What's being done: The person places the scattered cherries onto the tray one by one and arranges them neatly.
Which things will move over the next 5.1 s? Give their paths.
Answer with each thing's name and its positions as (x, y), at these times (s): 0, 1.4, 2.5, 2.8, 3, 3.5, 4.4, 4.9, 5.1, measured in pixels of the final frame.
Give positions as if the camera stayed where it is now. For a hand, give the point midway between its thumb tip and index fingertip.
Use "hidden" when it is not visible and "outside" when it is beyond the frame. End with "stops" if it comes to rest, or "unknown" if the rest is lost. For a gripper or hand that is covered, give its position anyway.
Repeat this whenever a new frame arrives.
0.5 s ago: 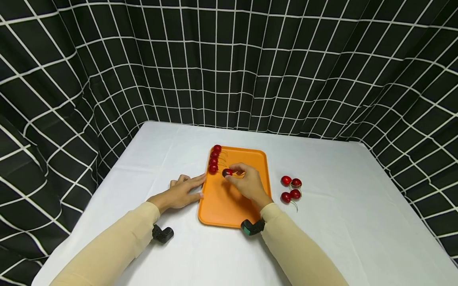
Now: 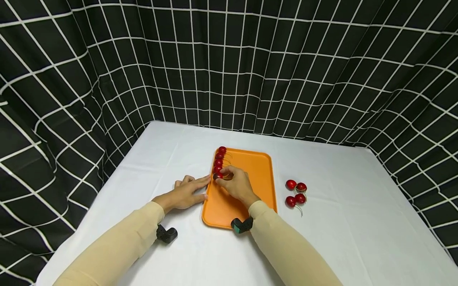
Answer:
red cherry: (290, 201) (290, 201) (290, 201) (290, 201) (290, 201) (290, 201) (291, 202) (271, 188) (252, 183)
right hand: (222, 177) (223, 179) (253, 168) (294, 169) (310, 182) (308, 205) (305, 208) (284, 192) (264, 186)

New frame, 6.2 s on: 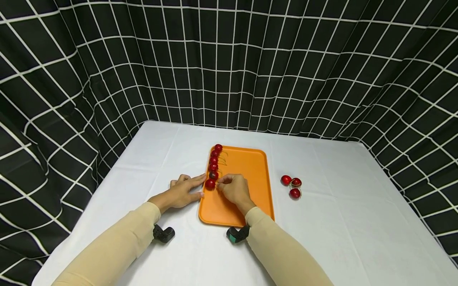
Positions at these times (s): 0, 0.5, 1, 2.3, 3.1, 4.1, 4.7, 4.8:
red cherry: (296, 183) (296, 183) (296, 183) (297, 182) (311, 175) (244, 169) (218, 182) (214, 184)
right hand: (221, 184) (222, 184) (236, 181) (307, 188) (321, 182) (255, 173) (229, 185) (226, 187)

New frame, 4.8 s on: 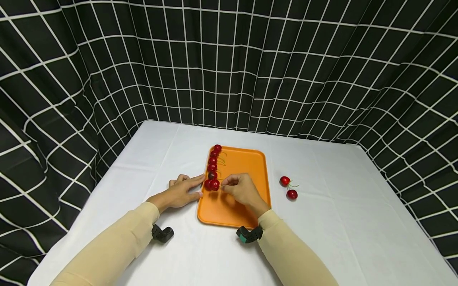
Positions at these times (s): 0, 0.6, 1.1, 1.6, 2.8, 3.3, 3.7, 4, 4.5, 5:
red cherry: (214, 184) (207, 193) stops
bright red cherry: (285, 181) (285, 181) (285, 181) (285, 181) (285, 181) (297, 172) (292, 166) (265, 169) (223, 193) (209, 203)
right hand: (226, 188) (219, 194) (218, 195) (233, 185) (298, 185) (307, 178) (302, 172) (276, 176) (236, 198) (222, 207)

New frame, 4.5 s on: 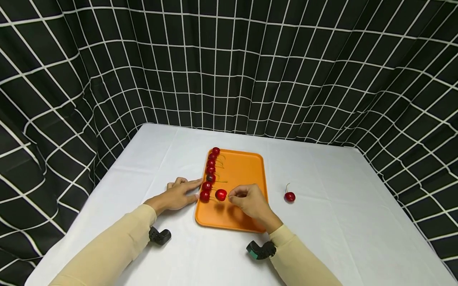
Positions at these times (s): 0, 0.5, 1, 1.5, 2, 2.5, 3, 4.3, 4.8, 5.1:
bright red cherry: (221, 195) (207, 205) (205, 206) stops
red cherry: (289, 197) (289, 197) (289, 197) (289, 197) (289, 197) (289, 197) (289, 197) (292, 196) (286, 193) (254, 198)
right hand: (234, 199) (220, 209) (216, 209) (215, 209) (224, 202) (283, 166) (292, 181) (304, 200) (297, 190) (267, 194)

